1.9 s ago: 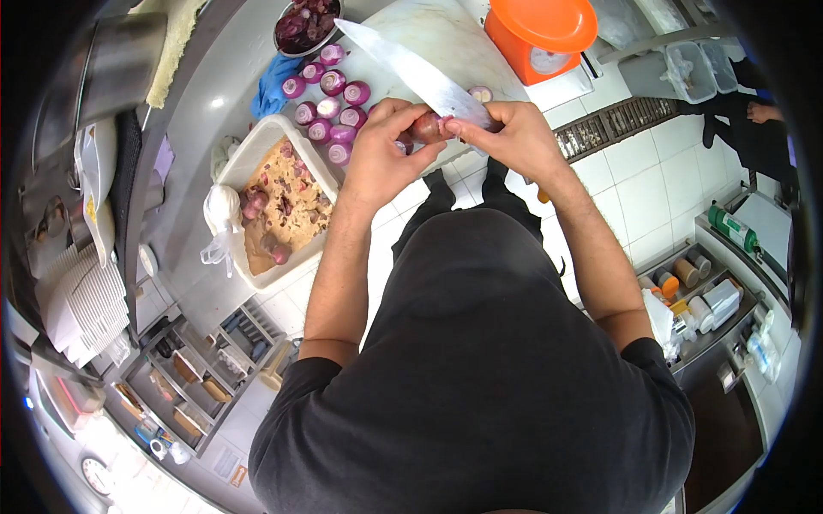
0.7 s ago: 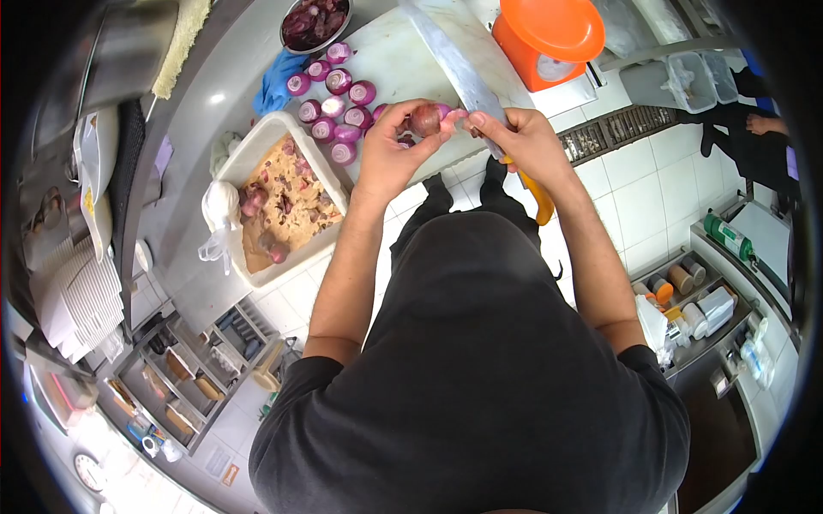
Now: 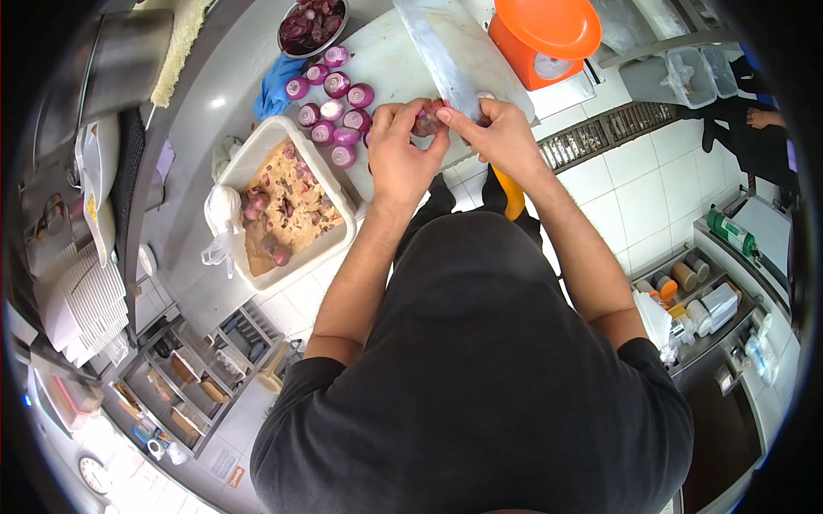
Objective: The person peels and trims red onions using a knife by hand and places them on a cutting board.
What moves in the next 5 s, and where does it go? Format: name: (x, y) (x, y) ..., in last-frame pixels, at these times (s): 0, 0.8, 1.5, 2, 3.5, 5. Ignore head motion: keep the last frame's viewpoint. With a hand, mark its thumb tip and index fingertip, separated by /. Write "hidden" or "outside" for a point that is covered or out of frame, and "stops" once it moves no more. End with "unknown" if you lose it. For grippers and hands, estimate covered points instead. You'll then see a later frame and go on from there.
large knife with yellow handle: (458, 93) (473, 91) (451, 105) (438, 112) (434, 113) (477, 80)
red onion: (427, 120) (427, 118) (426, 129) (429, 147) (429, 150) (424, 100)
left hand: (440, 130)/(429, 103) (426, 122)/(424, 108) (415, 139)/(418, 106) (419, 173)/(425, 121) (422, 168)/(436, 116) (435, 117)/(423, 91)
right hand: (439, 118)/(472, 133) (457, 114)/(484, 109) (444, 142)/(474, 128) (447, 159)/(483, 147) (447, 159)/(479, 155) (459, 115)/(488, 125)

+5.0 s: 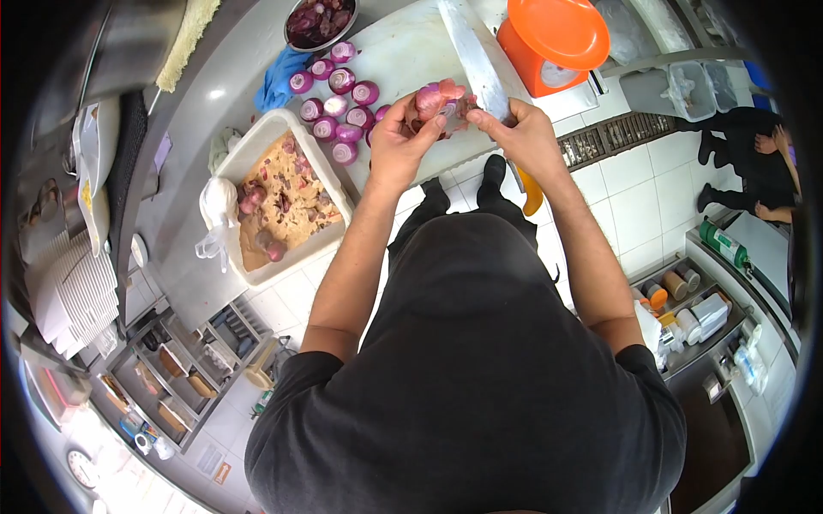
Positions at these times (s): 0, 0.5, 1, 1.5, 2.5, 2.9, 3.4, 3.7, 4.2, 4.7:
large knife with yellow handle: (486, 85) (465, 85) (462, 80) (458, 77) (489, 85) (508, 100) (516, 119) (498, 125) (499, 123) (511, 106)
red onion: (432, 102) (432, 109) (430, 114) (431, 114) (416, 89) (405, 82) stops
left hand: (442, 119)/(432, 92) (448, 124)/(437, 98) (446, 122)/(428, 99) (441, 120)/(425, 94) (417, 96)/(403, 85) (446, 121)/(443, 102) (492, 113)/(465, 76) (475, 122)/(458, 95) (425, 139)/(420, 126) (471, 117)/(466, 99)
right hand: (467, 118)/(493, 130) (448, 121)/(470, 121) (449, 106)/(471, 128) (447, 103)/(468, 131) (481, 106)/(510, 115) (521, 127)/(527, 123) (526, 146)/(523, 150) (512, 157)/(511, 161) (518, 152)/(518, 145) (539, 141)/(534, 118)

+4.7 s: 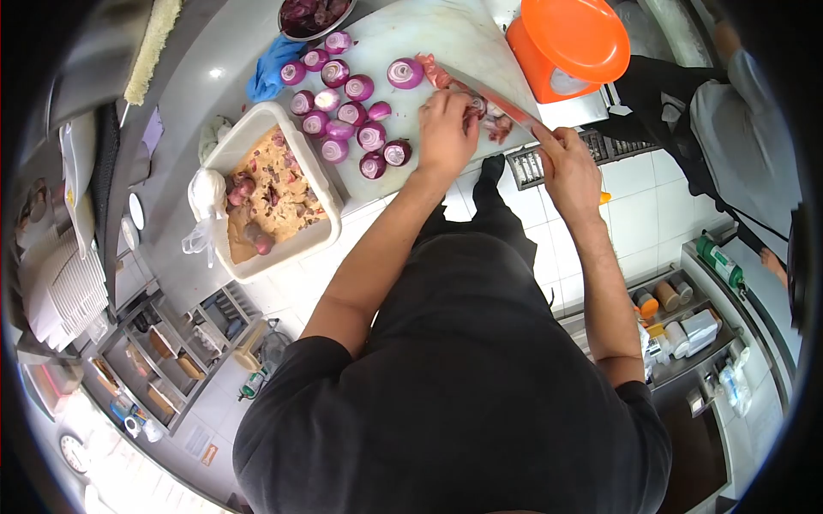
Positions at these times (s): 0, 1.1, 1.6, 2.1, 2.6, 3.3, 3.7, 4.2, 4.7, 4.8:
large knife with yellow handle: (514, 113) (447, 71) (355, 55) (474, 91) (428, 130) (457, 85) (460, 83) stops
pile of onion peels and trimmings: (484, 113) (450, 97) outside outside hidden hidden hidden hidden hidden hidden
left hand: (471, 121)/(466, 102) (467, 106)/(473, 90) outside outside (295, 93)/(278, 78) (255, 236)/(238, 238) (264, 240)/(244, 231) (255, 232)/(250, 230) (259, 216)/(240, 214) (253, 216)/(241, 215)
right hand: (542, 153)/(539, 128) (466, 173)/(463, 160) (361, 68)/(365, 55) (483, 132)/(488, 117) (432, 158)/(432, 129) (479, 117)/(482, 94) (479, 115)/(483, 93) (481, 116)/(488, 97) (482, 117)/(490, 98) (484, 119)/(493, 101)

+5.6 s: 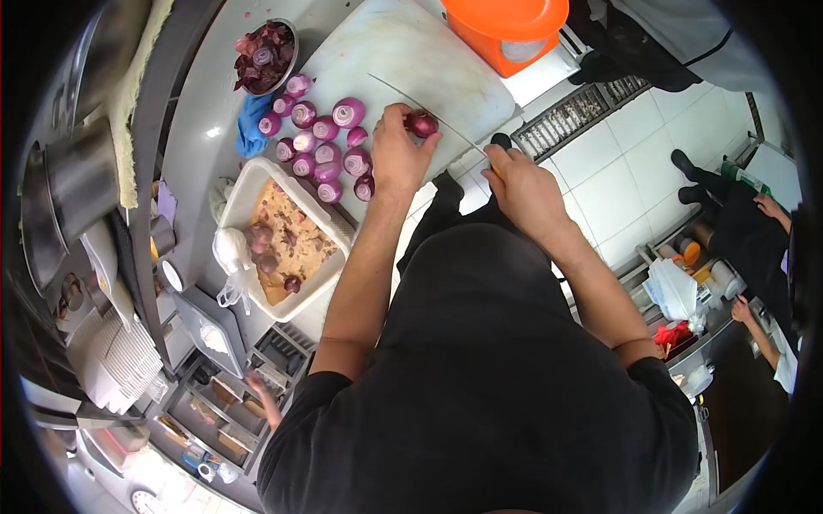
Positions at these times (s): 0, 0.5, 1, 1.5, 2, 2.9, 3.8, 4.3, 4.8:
large knife with yellow handle: (453, 130) (455, 138) (450, 136) (435, 125) (420, 111) (439, 105) (436, 123) (425, 113) (427, 108)
left hand: (437, 137)/(408, 114) (431, 137)/(409, 116) (428, 136)/(409, 118) (428, 135)/(410, 118) (428, 136)/(405, 113) (440, 134)/(415, 108) (433, 137)/(413, 113) (438, 132)/(410, 114) (419, 125)/(404, 110)
right hand: (489, 174)/(494, 158) (494, 186)/(497, 167) (492, 185)/(497, 173) (481, 168)/(478, 156) (448, 146)/(456, 137) (467, 143)/(476, 132) (481, 167)/(479, 155) (462, 144)/(455, 130) (453, 145)/(457, 128)

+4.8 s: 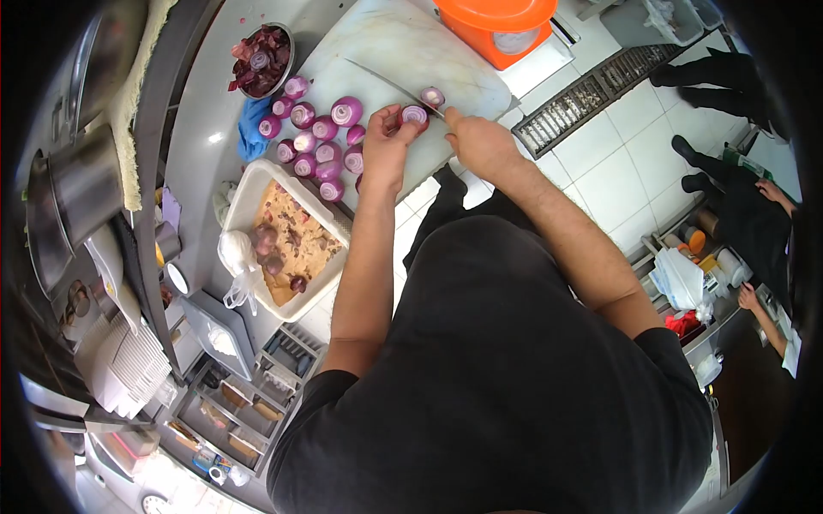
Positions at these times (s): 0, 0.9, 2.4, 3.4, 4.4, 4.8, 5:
large knife with yellow handle: (422, 103) (430, 95) (329, 157) (348, 136) (335, 129) (317, 145) (311, 149)
red onion: (413, 117) (381, 135) (328, 216) (327, 206) (305, 195) (315, 207) (318, 207)
left hand: (415, 120)/(400, 107) (351, 145)/(397, 116) (291, 223)/(328, 173) (294, 201)/(326, 185) (279, 199)/(299, 188) (286, 206)/(310, 184) (289, 204)/(312, 175)
right hand: (449, 138)/(453, 122) (467, 121)/(475, 118) (341, 223)/(393, 204) (367, 239)/(411, 190) (365, 214)/(396, 195) (357, 219)/(402, 198) (356, 225)/(414, 200)

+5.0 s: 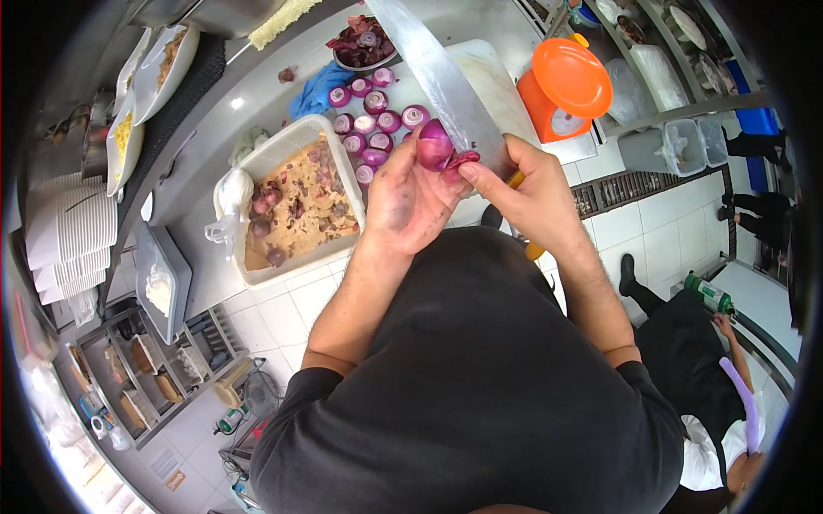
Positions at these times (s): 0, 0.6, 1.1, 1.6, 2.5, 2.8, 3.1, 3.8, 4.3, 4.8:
large knife with yellow handle: (457, 103) (462, 107) (471, 104) (453, 106) (463, 104) (468, 105) (466, 106) (468, 106) (462, 103) (477, 103)
red onion: (433, 145) (437, 147) (444, 147) (440, 151) (445, 148) (444, 143) (446, 146) (450, 148) (446, 145) (425, 136)
left hand: (410, 130)/(446, 119) (412, 129)/(450, 120) (410, 129)/(438, 116) (413, 133)/(446, 114) (413, 133)/(448, 115) (409, 127)/(444, 111) (408, 132)/(446, 110) (416, 135)/(448, 108) (414, 129)/(438, 116) (389, 117)/(409, 110)
right hand: (461, 171)/(501, 179) (463, 174)/(506, 180) (459, 162)/(490, 175) (454, 177)/(484, 184) (456, 174)/(504, 179) (465, 174)/(512, 177) (463, 176)/(514, 178) (463, 173)/(512, 177) (464, 166)/(498, 169) (469, 170)/(506, 176)

